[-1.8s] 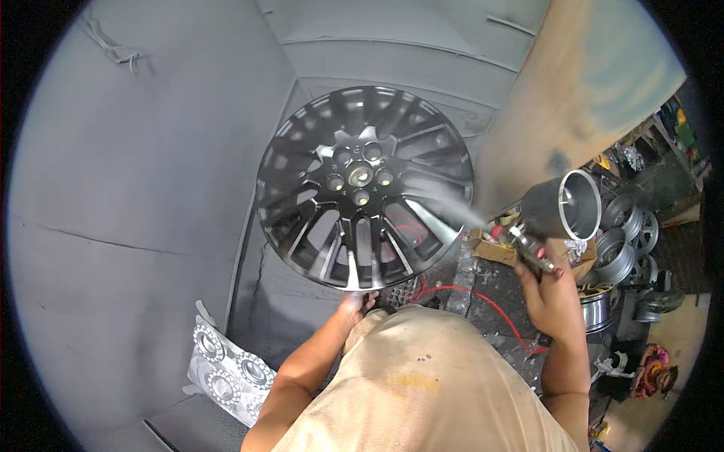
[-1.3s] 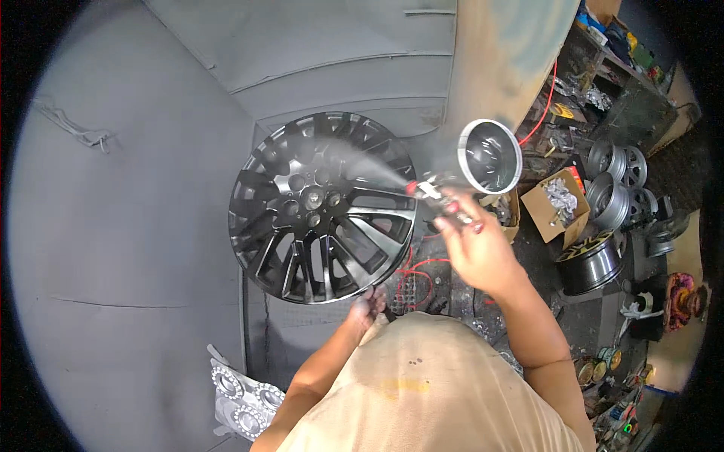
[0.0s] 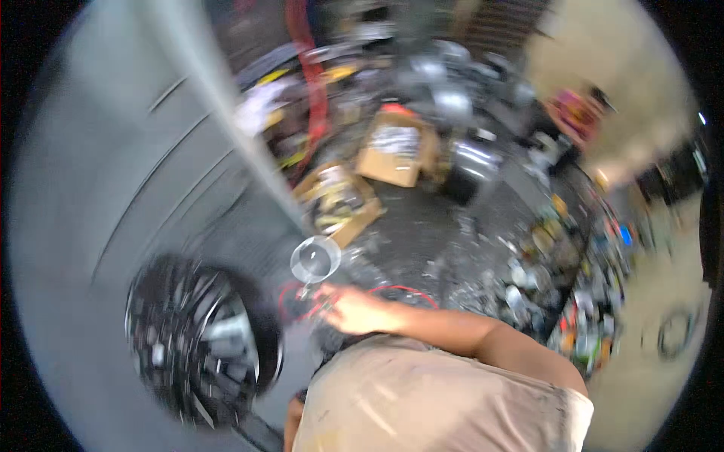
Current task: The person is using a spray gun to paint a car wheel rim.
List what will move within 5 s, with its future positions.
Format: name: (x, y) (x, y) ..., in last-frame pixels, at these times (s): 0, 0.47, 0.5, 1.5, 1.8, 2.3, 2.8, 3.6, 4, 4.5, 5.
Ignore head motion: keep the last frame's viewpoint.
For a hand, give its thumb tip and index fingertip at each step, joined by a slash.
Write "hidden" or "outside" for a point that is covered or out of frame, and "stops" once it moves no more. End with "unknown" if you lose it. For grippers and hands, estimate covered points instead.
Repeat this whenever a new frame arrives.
black alloy wheel rim: (201, 341) (213, 319) (212, 319) (221, 313) (220, 314) (215, 311) (212, 318) (212, 320) (212, 320) (210, 326) (210, 319)
spray gun with metal cup: (315, 278) (129, 292) (117, 294) (90, 314) (93, 307) (86, 328) (93, 310) (88, 315) (94, 331) (90, 346) (94, 307)
left hand: (306, 373)/(302, 364) (225, 394)/(225, 387) (223, 392)/(222, 386) (257, 387)/(262, 379) (270, 387)/(275, 381) (243, 391)/(245, 384) (241, 394)/(243, 388) (261, 394)/(260, 388) (271, 383)/(269, 375) (255, 400)/(257, 395) (256, 392)/(258, 388)
right hand: (324, 313)/(314, 294) (156, 328)/(147, 314) (143, 327)/(134, 313) (110, 334)/(108, 327) (114, 329)/(111, 318) (105, 347)/(108, 338) (113, 330)/(111, 321) (107, 333)/(105, 323) (114, 349)/(109, 340) (109, 364)/(106, 354) (114, 325)/(108, 318)

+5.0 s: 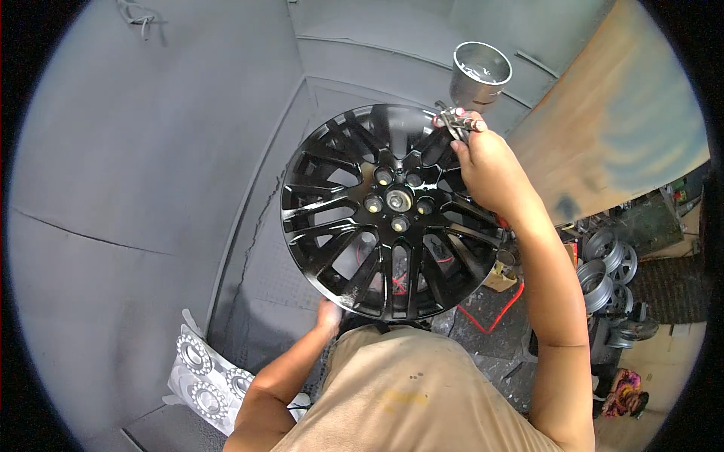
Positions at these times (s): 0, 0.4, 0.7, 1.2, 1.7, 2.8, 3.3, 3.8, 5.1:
spray gun with metal cup: (468, 102) (405, 108) (407, 97) (452, 89) (411, 100) (444, 93) (398, 108) (393, 101) (383, 107)
left hand: (343, 293)/(346, 292) (368, 304)/(369, 296) (371, 302)/(370, 296) (323, 277)/(330, 276) (341, 286)/(346, 284) (323, 275)/(331, 274) (346, 299)/(352, 300) (353, 296)/(359, 294) (336, 292)/(343, 295)
right hand: (460, 142)/(459, 127) (407, 164)/(424, 168) (407, 141)/(410, 129) (445, 130)/(448, 118) (416, 139)/(424, 136) (438, 129)/(439, 116) (407, 158)/(410, 157) (395, 144)/(402, 134) (384, 161)/(399, 165)

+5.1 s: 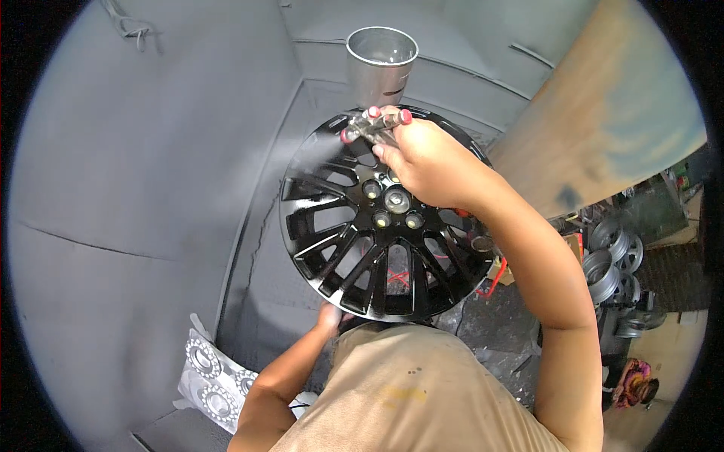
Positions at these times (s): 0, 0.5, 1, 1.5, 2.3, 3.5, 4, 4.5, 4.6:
black alloy wheel rim: (393, 211) (383, 210) (393, 204) (424, 214) (411, 212) (390, 203) (398, 208) (374, 202) (390, 205)
spray gun with metal cup: (377, 101) (539, 134) (572, 226) (552, 255) (496, 296) (583, 233) (529, 313) (559, 286) (558, 282)
left hand: (341, 291)/(348, 294) (298, 231)/(307, 234) (330, 274)/(338, 270) (419, 347)/(417, 342) (417, 337)/(417, 327) (404, 296)/(407, 292) (363, 289)/(368, 294) (301, 248)/(312, 248) (324, 267)/(335, 263)
right hand: (380, 154)/(396, 158) (529, 165)/(531, 149) (563, 261)/(563, 248) (545, 292)/(543, 284) (496, 338)/(487, 322) (562, 259)/(564, 245) (518, 340)/(512, 328) (544, 310)/(542, 295) (541, 305)/(540, 290)

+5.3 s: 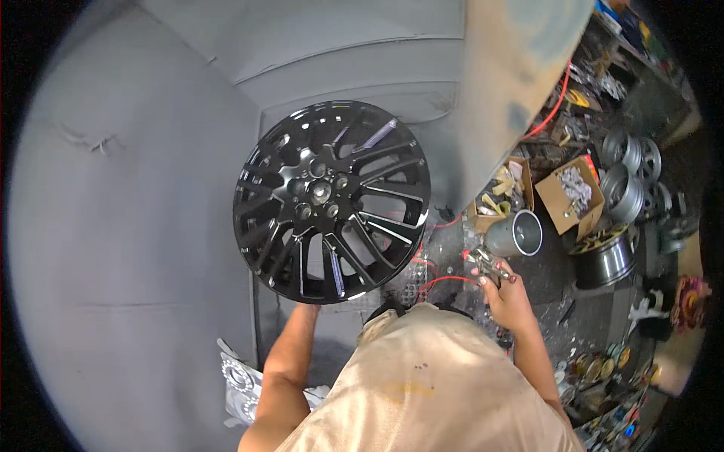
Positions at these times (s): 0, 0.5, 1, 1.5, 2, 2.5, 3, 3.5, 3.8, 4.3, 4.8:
spray gun with metal cup: (499, 251) (498, 268) (506, 254) (527, 179) (360, 177) (380, 161) (382, 151) (417, 153) (359, 181) (412, 156) (414, 135)
left hand: (307, 262)/(315, 254) (352, 301)/(360, 301) (383, 327)/(383, 317) (333, 301)/(339, 301) (294, 244)/(300, 242) (300, 255)/(304, 250) (366, 304)/(369, 303) (359, 293)/(358, 289) (363, 291)/(363, 289) (315, 277)/(320, 274) (377, 291)/(379, 290)
right hand: (485, 281)/(481, 265) (486, 297)/(485, 284) (501, 282)/(497, 273) (512, 217)/(513, 199) (360, 231)/(356, 206) (383, 216)/(382, 194) (383, 209)/(380, 189) (418, 206)/(416, 184) (366, 233)/(364, 216) (420, 210)/(414, 185) (412, 200)/(413, 177)

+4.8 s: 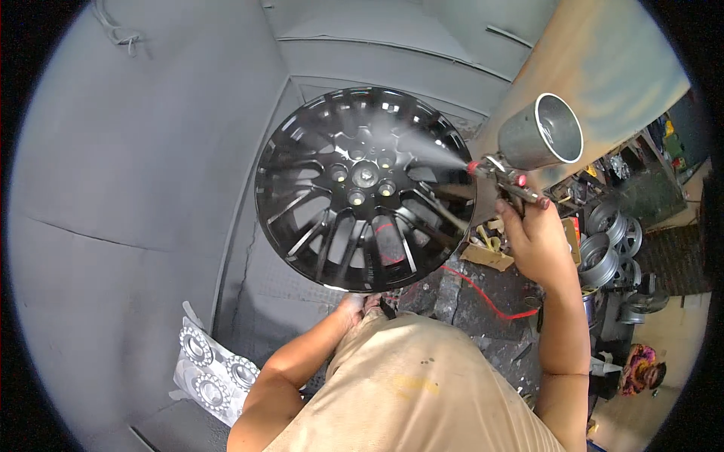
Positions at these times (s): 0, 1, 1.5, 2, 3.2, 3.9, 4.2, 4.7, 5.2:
black alloy wheel rim: (364, 188) (369, 187) (376, 187) (391, 188) (371, 187) stops
spray gun with metal cup: (520, 160) (548, 186) (527, 273) (541, 256) (535, 152) (517, 141) (541, 147) (522, 146) (512, 153)
left hand: (374, 289)/(377, 288) (376, 287)/(379, 286) (380, 284)/(385, 289) (376, 281)/(379, 286) (377, 286)/(381, 288) (362, 287)/(366, 288) (346, 287)/(351, 287) (318, 274)/(320, 273) (341, 290)/(348, 290)
right hand: (502, 213)/(504, 193) (524, 217)/(525, 202) (506, 291)/(508, 283) (524, 282)/(519, 275) (522, 187)/(527, 181) (505, 177)/(507, 162) (526, 178)/(529, 161) (511, 180)/(513, 167) (499, 188)/(500, 181)

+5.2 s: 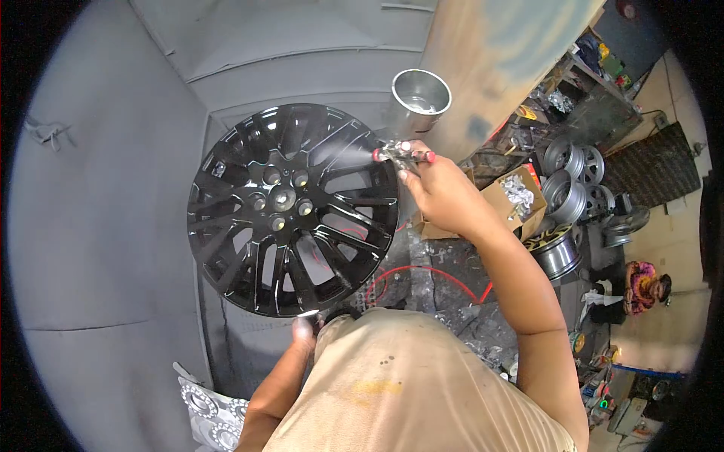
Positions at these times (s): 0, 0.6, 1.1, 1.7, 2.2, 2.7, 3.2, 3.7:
spray gun with metal cup: (409, 131) (411, 140) (427, 149) (396, 165) (416, 167) (391, 166) (424, 159) (377, 166)
left hand: (307, 310)/(314, 308) (270, 297)/(278, 292) (294, 299)/(306, 298) (265, 296)/(272, 291) (297, 306)/(305, 303) (272, 301)/(279, 303) (295, 305)/(305, 304) (271, 295)/(277, 295)
right hand: (404, 173)/(406, 165) (409, 181)/(409, 164) (420, 191)/(425, 179) (392, 212)/(394, 191) (407, 211)/(411, 196) (388, 209)/(390, 193) (415, 199)/(421, 182) (372, 211)/(371, 191)

